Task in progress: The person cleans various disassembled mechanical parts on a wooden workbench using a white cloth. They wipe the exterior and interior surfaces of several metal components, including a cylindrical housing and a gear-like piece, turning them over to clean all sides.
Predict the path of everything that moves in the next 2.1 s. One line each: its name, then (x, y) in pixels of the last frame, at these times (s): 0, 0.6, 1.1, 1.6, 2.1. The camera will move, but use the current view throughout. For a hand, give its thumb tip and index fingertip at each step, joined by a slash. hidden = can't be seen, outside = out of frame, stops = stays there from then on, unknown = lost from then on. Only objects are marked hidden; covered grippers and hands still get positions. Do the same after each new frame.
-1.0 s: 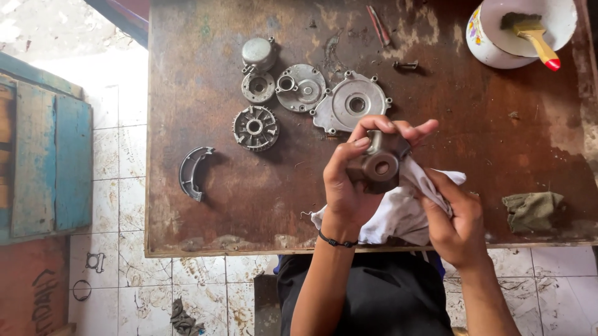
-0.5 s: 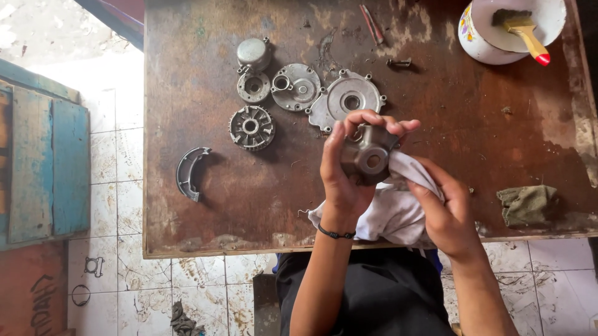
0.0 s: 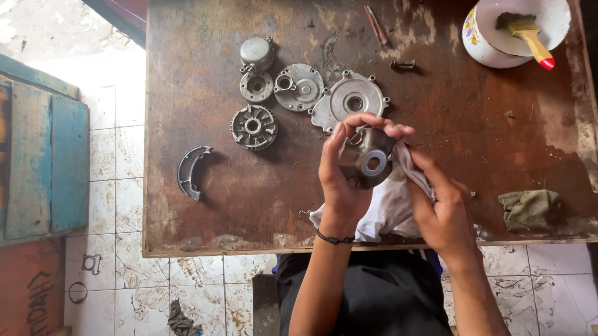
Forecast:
round metal ramp plate: (368, 159) (359, 159) (402, 161) (514, 138) (486, 135)
white cloth: (391, 203) (395, 205) (387, 209) (445, 184) (413, 178)
left hand: (340, 126)/(377, 129) (305, 125)/(354, 126) (365, 129)/(417, 140) (427, 169)/(422, 157) (356, 173)/(366, 160)
right hand: (409, 180)/(405, 149) (414, 193)/(403, 165) (423, 160)/(408, 132) (561, 139)/(513, 133) (533, 135)/(481, 122)

